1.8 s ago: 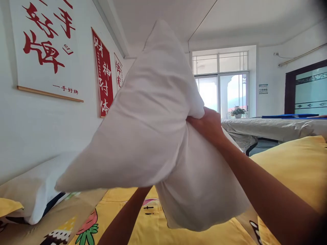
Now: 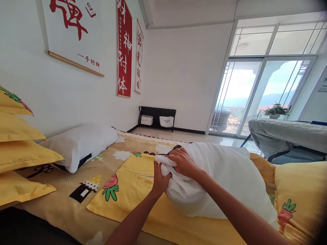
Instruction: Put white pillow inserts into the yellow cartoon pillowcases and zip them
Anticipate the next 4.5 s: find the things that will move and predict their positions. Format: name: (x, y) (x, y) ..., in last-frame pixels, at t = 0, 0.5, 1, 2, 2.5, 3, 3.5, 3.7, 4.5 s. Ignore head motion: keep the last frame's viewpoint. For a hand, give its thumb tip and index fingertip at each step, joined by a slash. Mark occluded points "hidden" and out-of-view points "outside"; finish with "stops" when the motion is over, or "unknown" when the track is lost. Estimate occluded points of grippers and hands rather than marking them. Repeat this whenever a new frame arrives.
white pillow insert: (217, 177) (219, 179) (233, 172) (209, 183) (206, 181) (204, 184) (204, 182) (199, 179) (196, 177)
yellow cartoon pillowcase: (161, 208) (161, 208) (161, 208) (146, 197) (145, 196) (142, 200) (141, 193) (140, 194) (140, 190)
left hand: (171, 173)/(167, 159) (175, 163)/(172, 159) (170, 216)/(171, 195) (152, 183)/(153, 184) (150, 183)/(155, 176) (150, 178)/(154, 170) (150, 185)/(147, 189) (150, 188)/(147, 191) (151, 190)/(152, 191)
right hand: (173, 163)/(166, 159) (172, 176)/(171, 157) (212, 135)/(210, 138) (151, 171)/(153, 169) (155, 167)/(153, 165) (151, 181)/(148, 178) (154, 174)/(152, 172) (155, 176)/(151, 175) (156, 167)/(152, 165)

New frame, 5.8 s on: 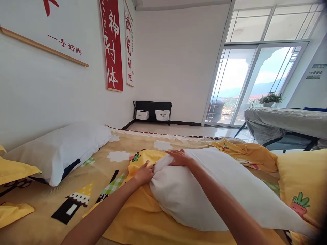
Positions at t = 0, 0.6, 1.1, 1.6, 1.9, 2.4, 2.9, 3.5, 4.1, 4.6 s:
white pillow insert: (215, 187) (215, 186) (216, 181) (215, 174) (217, 183) (216, 190) (220, 191) (220, 202) (246, 214) (250, 216)
yellow cartoon pillowcase: (148, 211) (145, 217) (150, 217) (167, 218) (158, 218) (148, 217) (148, 218) (149, 203) (151, 210) (157, 205)
left hand: (150, 174)/(152, 176) (162, 159)/(162, 162) (153, 169)/(154, 163) (147, 177)/(151, 169) (155, 172)/(162, 161) (150, 182)/(157, 170) (167, 157)/(164, 154) (168, 168)/(168, 171) (185, 151)/(185, 151) (203, 171)/(196, 177)
right hand: (166, 166)/(163, 155) (162, 175)/(158, 175) (170, 195)/(161, 185) (166, 179)/(154, 177) (158, 187)/(152, 188) (165, 174)/(163, 163) (162, 180)/(159, 171) (195, 165)/(192, 151) (201, 200)/(185, 178) (205, 182)/(199, 171)

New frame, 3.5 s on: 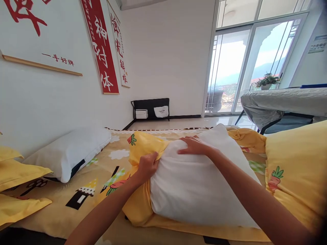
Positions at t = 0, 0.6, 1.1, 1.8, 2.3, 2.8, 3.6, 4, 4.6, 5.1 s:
white pillow insert: (199, 180) (213, 185) (216, 186) (210, 185) (209, 179) (203, 171) (199, 161) (198, 161) (199, 158) (198, 158)
yellow cartoon pillowcase: (141, 187) (142, 192) (142, 186) (149, 168) (143, 176) (151, 192) (164, 194) (164, 191) (166, 188) (164, 187)
left hand: (156, 158)/(156, 161) (169, 142)/(170, 143) (179, 156)/(175, 162) (187, 163)/(181, 171) (172, 154)/(172, 153) (157, 182)/(158, 181) (158, 183)/(158, 181) (154, 176)/(156, 170) (158, 173)/(157, 172) (156, 172)/(157, 169)
right hand: (177, 153)/(178, 141) (181, 179)/(168, 164) (183, 165)/(179, 157) (181, 163)/(178, 162) (183, 197)/(176, 183) (185, 194)/(169, 184) (176, 164)/(161, 163) (168, 172)/(159, 164) (162, 165)/(158, 165) (163, 165)/(157, 165)

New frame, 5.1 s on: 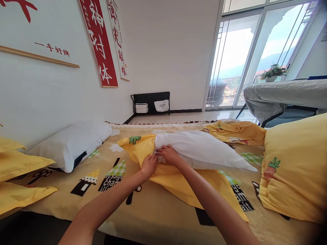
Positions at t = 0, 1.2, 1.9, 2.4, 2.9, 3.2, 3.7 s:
white pillow insert: (197, 150) (202, 160) (201, 159) (205, 170) (194, 175) (193, 181) (192, 185)
yellow cartoon pillowcase: (163, 177) (156, 171) (155, 175) (156, 185) (148, 196) (146, 196) (137, 199)
left hand: (155, 163)/(157, 161) (172, 180)/(169, 183) (195, 195)/(197, 191) (165, 181)/(166, 183) (169, 185)/(159, 181) (164, 180)/(156, 180) (164, 143)/(165, 142)
right hand: (162, 156)/(156, 157) (165, 174)/(162, 173) (167, 158)/(162, 159) (177, 183)/(175, 187) (179, 192)/(172, 188) (180, 155)/(180, 151) (172, 169)/(170, 170)

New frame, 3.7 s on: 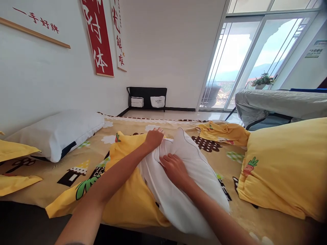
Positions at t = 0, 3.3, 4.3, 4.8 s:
white pillow insert: (181, 178) (177, 120) (166, 174) (153, 193)
yellow cartoon pillowcase: (128, 191) (110, 96) (137, 132) (138, 171)
left hand: (158, 138)/(159, 137) (97, 105)/(95, 103) unknown

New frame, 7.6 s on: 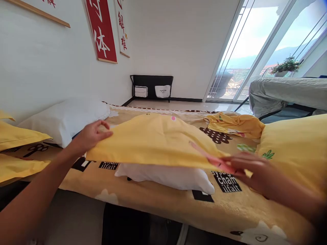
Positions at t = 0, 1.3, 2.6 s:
yellow cartoon pillowcase: (158, 142) (159, 142) (165, 132)
left hand: (115, 133)/(109, 132) (78, 141)/(94, 138) (134, 132)/(129, 139)
right hand: (226, 169)/(219, 170) (239, 148)/(240, 150) (198, 138)/(199, 144)

